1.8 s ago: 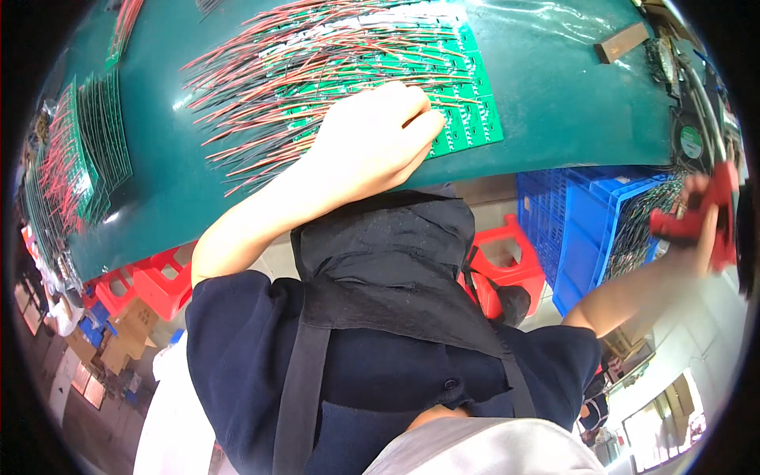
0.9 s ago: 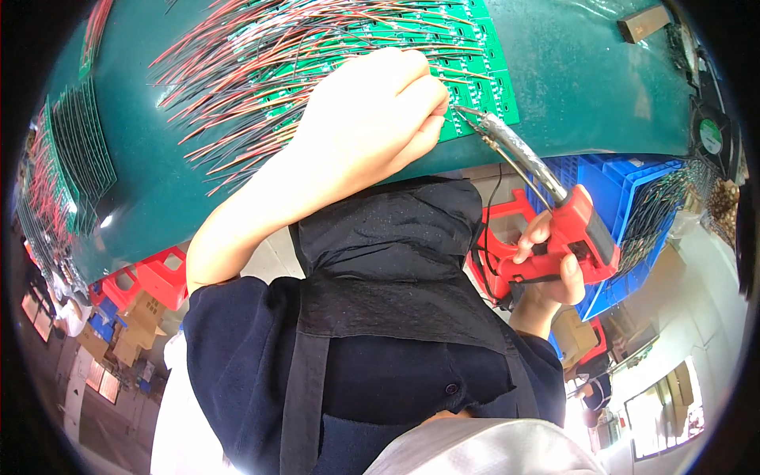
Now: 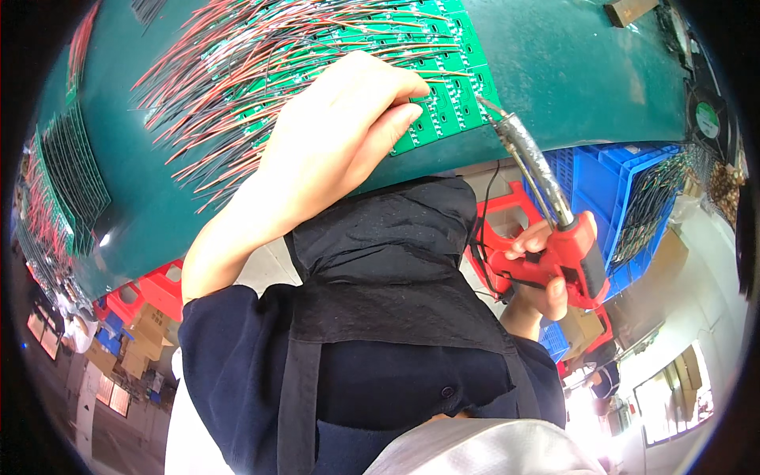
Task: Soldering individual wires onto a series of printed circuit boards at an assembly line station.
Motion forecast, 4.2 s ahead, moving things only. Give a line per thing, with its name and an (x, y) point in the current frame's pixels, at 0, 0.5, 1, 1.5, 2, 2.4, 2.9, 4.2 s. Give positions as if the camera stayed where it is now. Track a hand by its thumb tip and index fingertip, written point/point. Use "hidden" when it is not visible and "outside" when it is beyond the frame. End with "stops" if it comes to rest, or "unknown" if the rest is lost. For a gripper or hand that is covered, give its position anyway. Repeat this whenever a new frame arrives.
red soldering gun: (570, 246) (547, 240) (564, 242) (577, 229) (576, 227) (570, 227) (576, 223) (567, 226)
left hand: (412, 110)/(417, 98) (413, 114)/(415, 107) (414, 112)/(413, 109) (415, 113)/(413, 109) (414, 111)/(413, 107) (413, 115)/(412, 111) (405, 119)/(401, 113) (368, 24)/(373, 4)
right hand: (560, 285)/(557, 210) (536, 279)/(540, 209) (548, 281)/(556, 196) (571, 274)/(559, 197) (570, 272)/(569, 186) (565, 271)/(556, 192) (573, 263)/(543, 218) (562, 264)/(536, 217)

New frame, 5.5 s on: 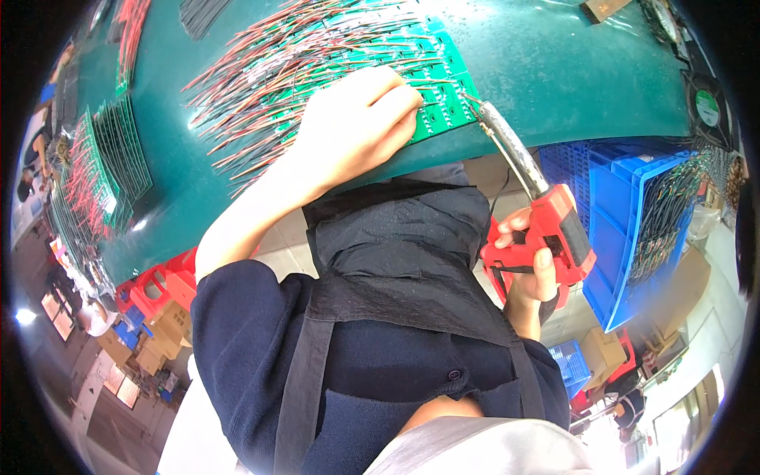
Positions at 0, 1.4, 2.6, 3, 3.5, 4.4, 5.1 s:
left hand: (408, 109)/(415, 103) (399, 105)/(392, 96) (442, 99)/(437, 89) (439, 83)/(427, 70) outside (227, 1)/outside (323, 121)/(321, 104)
right hand: (543, 252)/(520, 217) (549, 253)/(530, 214) (535, 244)/(522, 210) (551, 251)/(530, 211) (555, 253)/(542, 208) (552, 240)/(538, 195) (533, 260)/(517, 205)

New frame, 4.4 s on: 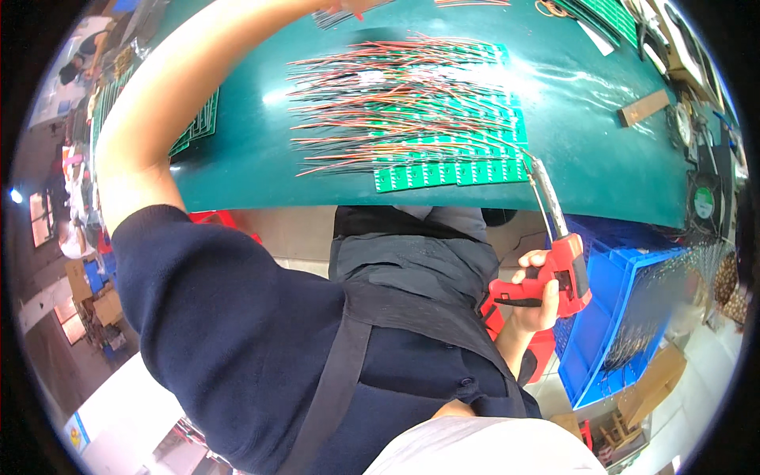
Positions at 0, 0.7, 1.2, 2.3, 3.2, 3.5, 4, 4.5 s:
red soldering gun: (565, 259) (546, 260) (500, 260) (510, 264) (512, 262) (514, 262) (513, 262) (506, 262)
left hand: (354, 10)/(348, 6) (410, 139)/(411, 126) (367, 197)/(389, 183) (374, 199)/(395, 183) (376, 195)/(398, 177) (376, 193)/(396, 173) (392, 191)/(416, 175) (394, 189)/(414, 173)
right hand: (555, 284)/(549, 249) (540, 293)/(532, 251) (491, 293)/(498, 233) (500, 299)/(510, 238) (506, 288)/(499, 251) (508, 289)/(499, 255) (509, 289)/(499, 258) (501, 287)/(490, 262)

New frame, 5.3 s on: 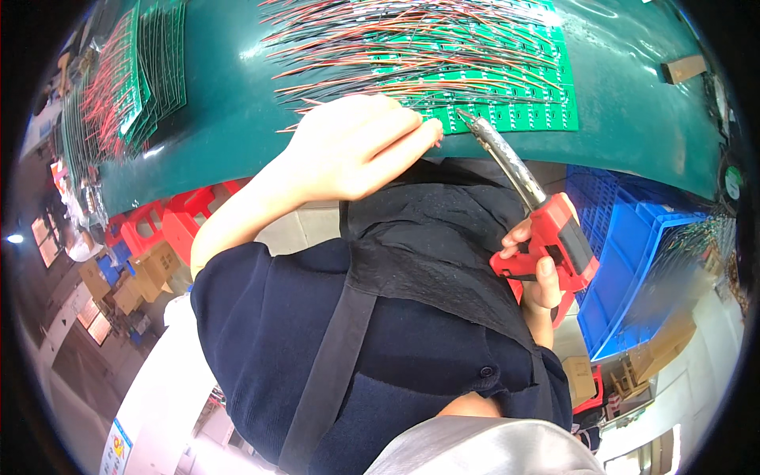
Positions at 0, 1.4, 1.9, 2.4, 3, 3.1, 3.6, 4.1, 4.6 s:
red soldering gun: (552, 224) (558, 226) (574, 232) (572, 229) (565, 227) (575, 229) (563, 225) (577, 228) (571, 227)
small bunch of red and black wires: (362, 128) (374, 120) (376, 120) (391, 122) (389, 118) (389, 117) (390, 117) (389, 118) (400, 116)
left hand: (408, 148)/(439, 126) (432, 124)/(462, 108) (435, 126)/(465, 110) (446, 127)/(478, 115) (450, 119)/(478, 109) (449, 119)/(476, 110) (448, 119)/(474, 110) (449, 121)/(470, 111) (466, 116)/(493, 108)
right hand: (548, 257)/(528, 221) (552, 256)/(539, 216) (567, 263)/(545, 231) (568, 260)/(546, 226) (561, 253)/(539, 227) (570, 256)/(547, 226) (555, 254)/(533, 230) (572, 260)/(549, 226) (566, 254)/(545, 227)

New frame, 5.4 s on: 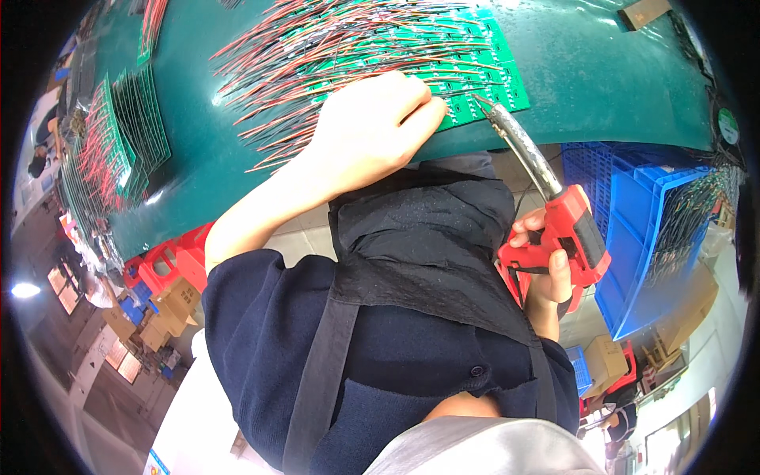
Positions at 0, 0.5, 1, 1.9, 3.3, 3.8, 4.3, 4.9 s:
red soldering gun: (566, 215) (561, 213) (571, 214) (567, 212) (585, 221) (587, 219) (587, 223) (576, 215)
small bunch of red and black wires: (350, 133) (361, 128) (363, 128) (373, 124) hidden hidden hidden hidden
left hand: (419, 116)/(437, 105) (445, 115)/(456, 102) (442, 114)/(457, 101) (470, 104)/(470, 95) (474, 100)/(466, 93) outside outside (491, 95)/(483, 83)
right hand: (561, 248)/(536, 215) (558, 243)/(536, 219) (566, 246)/(541, 215) (563, 242)/(543, 216) (576, 253)/(556, 216) (576, 251)/(559, 216) (573, 254)/(562, 216) (566, 243)/(556, 209)

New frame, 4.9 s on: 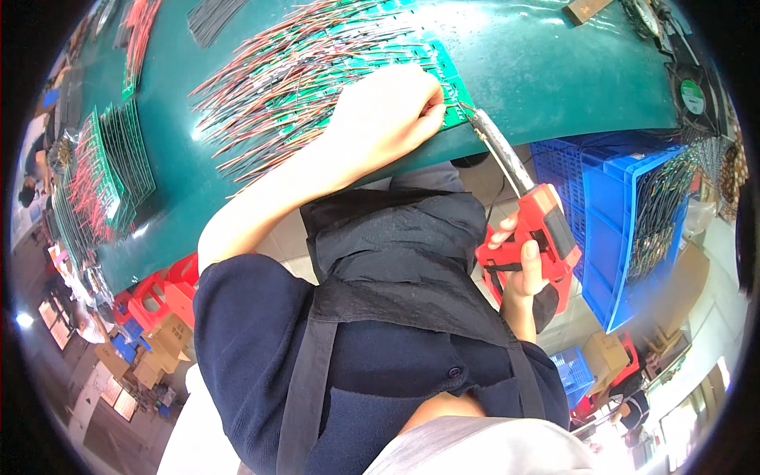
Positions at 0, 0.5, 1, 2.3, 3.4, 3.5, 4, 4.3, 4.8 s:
red soldering gun: (539, 214) (546, 215) (554, 217) (545, 206) (482, 222) (461, 228) (444, 227) (440, 227) (455, 227)
left hand: (441, 110)/(433, 100) (438, 107)/(428, 99) (437, 107)/(429, 99) outside (270, 142)/(280, 122) (293, 193)/(311, 174) stops
right hand: (531, 242)/(519, 211) (539, 245)/(523, 210) (543, 249)/(528, 213) (532, 246)/(519, 203) (481, 269)/(477, 194) (461, 270)/(459, 193) (435, 267)/(444, 191) (433, 264)/(438, 198) (447, 269)/(455, 198)

